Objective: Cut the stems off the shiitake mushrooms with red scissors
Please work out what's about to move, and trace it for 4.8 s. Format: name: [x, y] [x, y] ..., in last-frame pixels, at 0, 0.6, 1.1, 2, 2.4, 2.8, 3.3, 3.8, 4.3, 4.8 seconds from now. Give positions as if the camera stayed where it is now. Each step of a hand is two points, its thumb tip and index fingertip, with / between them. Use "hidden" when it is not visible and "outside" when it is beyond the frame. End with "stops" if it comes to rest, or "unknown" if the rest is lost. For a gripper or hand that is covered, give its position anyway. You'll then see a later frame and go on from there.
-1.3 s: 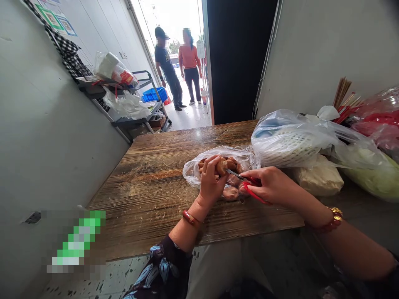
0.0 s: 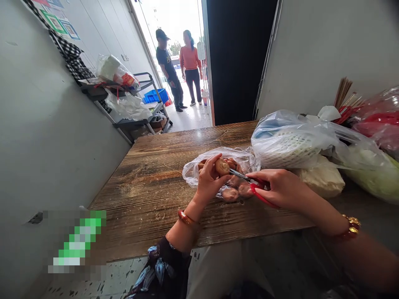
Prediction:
red-handled scissors: [251, 181] [244, 182] [245, 179] [245, 181] [247, 180] [244, 182] [240, 180] [243, 181] [241, 176] [254, 175]
left hand: [233, 177]/[222, 155] [231, 176]/[220, 153] [230, 177]/[222, 152] [224, 169]/[221, 155] [224, 170]/[223, 156] [226, 172]/[220, 155] [228, 172]/[217, 156] [226, 171]/[219, 157] [227, 171]/[223, 157] [230, 174]/[229, 160]
right hand: [251, 187]/[246, 178] [244, 185]/[240, 182] [247, 186]/[241, 178] [238, 186]/[232, 183] [244, 178]/[234, 187] [239, 190]/[235, 183] [236, 186]/[235, 186] [242, 186]/[238, 183] [239, 182]/[234, 175] [256, 172]/[242, 179]

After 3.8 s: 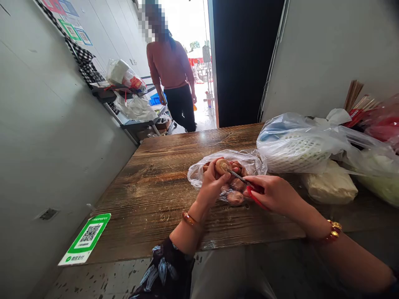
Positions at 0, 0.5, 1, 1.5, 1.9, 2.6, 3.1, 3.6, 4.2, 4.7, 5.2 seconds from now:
red-handled scissors: [249, 184] [247, 179] [260, 179] [253, 180] [256, 182] [262, 174] [270, 177] [254, 193] [263, 179] [261, 194] [258, 192]
brown shiitake mushroom: [223, 167] [225, 166] [229, 172] [209, 164] [207, 168] [205, 167] hidden hidden hidden hidden hidden
brown shiitake mushroom: hidden hidden hidden hidden hidden hidden [222, 166] [220, 163] [227, 169] [238, 171] [239, 170]
left hand: [232, 174]/[225, 159] [233, 174]/[229, 159] [235, 177]/[235, 163] [212, 163]/[208, 155] [217, 172]/[223, 166] [231, 176]/[229, 174] [222, 169]/[220, 165] [218, 166]/[218, 158] [229, 171]/[227, 160] [238, 176]/[237, 163] [240, 179]/[238, 163]
right hand: [247, 190]/[244, 186] [245, 185]/[239, 177] [263, 175]/[248, 182] [254, 183]/[250, 172] [257, 182]/[255, 170] [259, 180]/[260, 166] [265, 183]/[267, 168] [250, 200]/[248, 184] [261, 187]/[262, 173] [261, 202]/[257, 186] [259, 198]/[255, 183]

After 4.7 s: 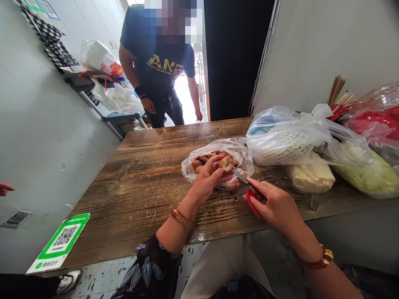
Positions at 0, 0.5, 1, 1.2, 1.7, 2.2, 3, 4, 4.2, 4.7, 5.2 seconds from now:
left hand: [225, 169]/[225, 157] [228, 173]/[227, 156] [230, 173]/[228, 156] [229, 172]/[227, 157] [229, 173]/[226, 159] [234, 177]/[227, 156] [229, 172]/[224, 155] [225, 168]/[231, 165] [225, 168]/[231, 166] [225, 167]/[231, 164] [223, 166]/[228, 164]
right hand: [249, 195]/[245, 179] [246, 190]/[243, 176] [246, 189]/[241, 178] [246, 188]/[243, 180] [247, 193]/[243, 181] [243, 195]/[240, 189] [247, 194]/[242, 182] [257, 187]/[247, 174] stops

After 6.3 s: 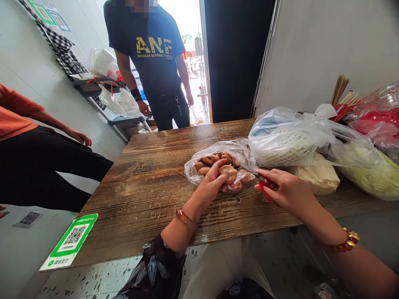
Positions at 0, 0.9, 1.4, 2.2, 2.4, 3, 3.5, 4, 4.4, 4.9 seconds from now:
red-handled scissors: [261, 179] [255, 184] [260, 182] [259, 188] [260, 180] [251, 178] [255, 181] [255, 172] [258, 176] [259, 181]
brown shiitake mushroom: [228, 174] [228, 174] [233, 175] [234, 176] [227, 171] [227, 173] [231, 173] [217, 163] hidden hidden
left hand: [231, 174]/[230, 161] [237, 180]/[233, 160] [236, 181]/[236, 163] [239, 183]/[238, 165] [232, 176]/[232, 163] [230, 173]/[232, 163] [234, 177]/[234, 164] [222, 169]/[220, 152] [219, 170]/[225, 160] [234, 173]/[229, 171]
right hand: [259, 184]/[255, 171] [258, 189]/[251, 176] [266, 188]/[255, 177] [259, 193]/[252, 183] [265, 188]/[257, 176] [253, 184]/[244, 173] [251, 186]/[241, 183] [255, 174]/[252, 165] [255, 180]/[255, 168] [256, 187]/[256, 176]

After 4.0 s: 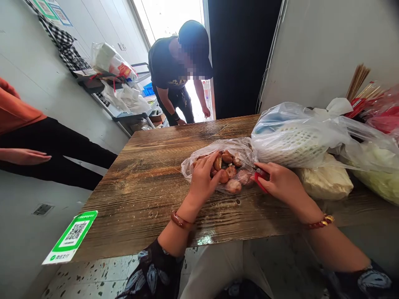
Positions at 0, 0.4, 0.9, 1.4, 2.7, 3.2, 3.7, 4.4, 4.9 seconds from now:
red-handled scissors: [257, 173] [260, 177] [261, 182] [258, 183] [257, 184] [258, 183] [261, 185] [260, 190] [257, 189]
brown shiitake mushroom: hidden hidden hidden hidden hidden hidden [220, 169] [231, 170] [232, 171]
left hand: [221, 170]/[219, 152] [218, 170]/[225, 160] [234, 173]/[228, 171] [235, 174]/[235, 173] [215, 160]/[215, 159] [223, 164]/[225, 163] [223, 170]/[220, 165] [232, 179]/[231, 161] [234, 181]/[233, 163]
right hand: [256, 176]/[254, 166] [257, 182]/[256, 169] [257, 189]/[258, 177] [255, 190]/[256, 177] [254, 192]/[256, 179] [255, 192]/[256, 179] [257, 193]/[258, 177] [259, 199]/[255, 181] [256, 196]/[252, 180]

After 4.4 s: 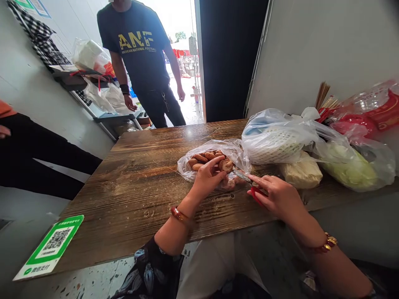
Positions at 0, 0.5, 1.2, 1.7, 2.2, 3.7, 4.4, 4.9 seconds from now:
brown shiitake mushroom: [226, 165] [227, 166] [225, 167] [222, 168] [225, 175] [229, 174] [229, 170] [225, 168]
left hand: [227, 173]/[226, 157] [228, 176]/[227, 159] [227, 175]/[226, 159] [221, 164]/[223, 159] [224, 166]/[229, 167] [231, 180]/[232, 165] [233, 178]/[228, 162] [227, 172]/[226, 160]
right hand: [251, 190]/[247, 175] [248, 188]/[244, 175] [247, 184]/[242, 174] [257, 186]/[251, 173] [260, 182]/[250, 172] [263, 186]/[255, 176] [252, 188]/[246, 178] [255, 184]/[251, 171]

